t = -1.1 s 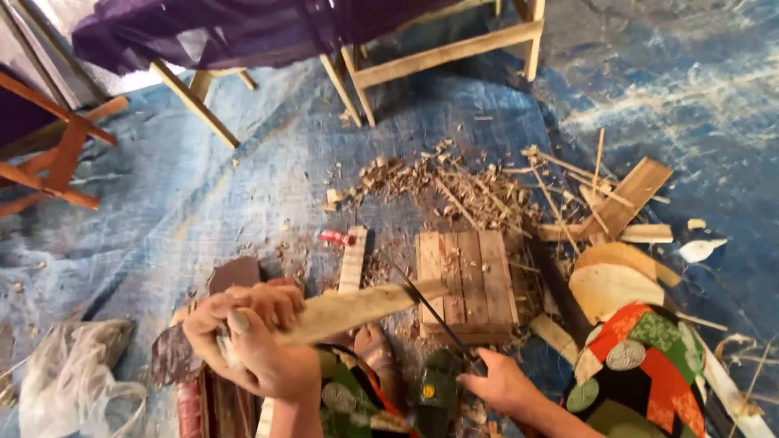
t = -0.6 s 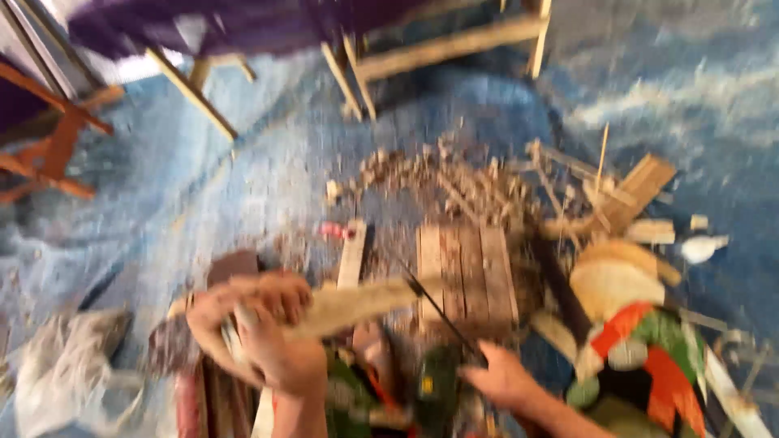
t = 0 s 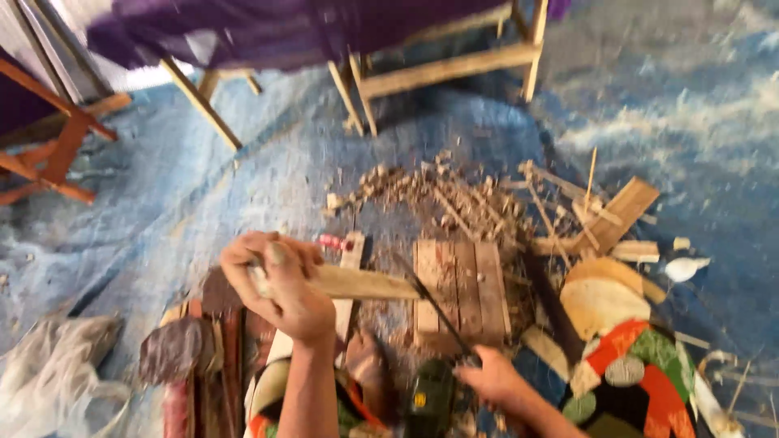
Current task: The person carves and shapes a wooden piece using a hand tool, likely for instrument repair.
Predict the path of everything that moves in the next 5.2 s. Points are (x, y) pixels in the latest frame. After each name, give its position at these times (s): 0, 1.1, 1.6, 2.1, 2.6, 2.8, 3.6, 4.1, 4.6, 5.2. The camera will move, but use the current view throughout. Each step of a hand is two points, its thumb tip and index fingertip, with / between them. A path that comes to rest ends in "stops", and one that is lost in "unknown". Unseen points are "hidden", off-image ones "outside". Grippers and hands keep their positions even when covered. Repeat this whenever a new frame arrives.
long pale wooden stick: (338, 282) (323, 237) (308, 243) (295, 245) (293, 237) (294, 239) (297, 247) (302, 253) (298, 243) (300, 244)
long dark-bladed knife: (441, 316) (442, 319) (410, 318) (404, 314) (409, 306) (440, 324) (424, 317) (430, 320) (438, 320) (402, 298)
left hand: (269, 248)/(266, 245) (285, 188)/(292, 174) (262, 197)/(274, 187) (253, 196)/(263, 186) (254, 184)/(263, 179) (255, 190)/(271, 182) (246, 197)/(261, 186) (262, 207)/(274, 195) (253, 201)/(254, 182) (263, 202)/(259, 183)
right hand: (459, 373)/(462, 365) (452, 377)/(453, 360) (431, 397)/(432, 381) (443, 404)/(442, 387) (454, 411)/(448, 380) (456, 386)/(465, 382) (448, 387)/(454, 381) (452, 387)/(462, 381) (456, 381)/(465, 382) (444, 393)/(447, 383)

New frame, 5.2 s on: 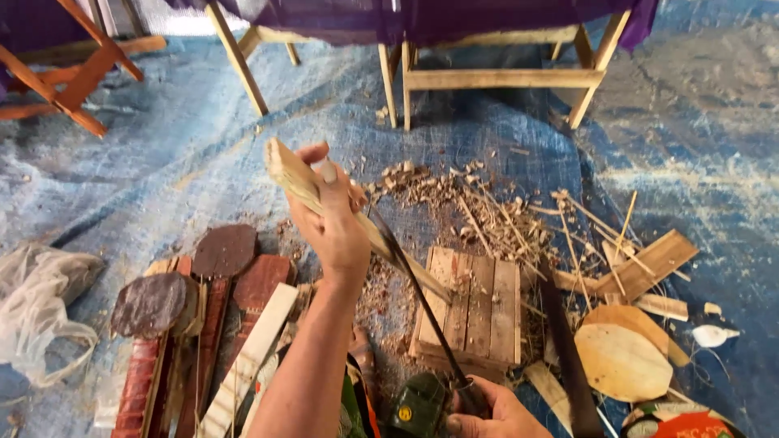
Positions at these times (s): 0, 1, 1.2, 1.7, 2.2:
long pale wooden stick: (355, 224) (345, 234) (339, 229) (332, 223) (341, 231)
long dark-bladed knife: (424, 304) (418, 318) (445, 320) (443, 319) (423, 313)
left hand: (329, 168)/(324, 147) (302, 177)/(312, 164) (295, 175)/(306, 162) (286, 171)/(298, 158) (301, 172)/(313, 159)
right hand: (453, 414)/(456, 404) (447, 427)/(442, 400) (455, 393)/(464, 395) (453, 390)/(461, 395) (443, 402)/(449, 401)

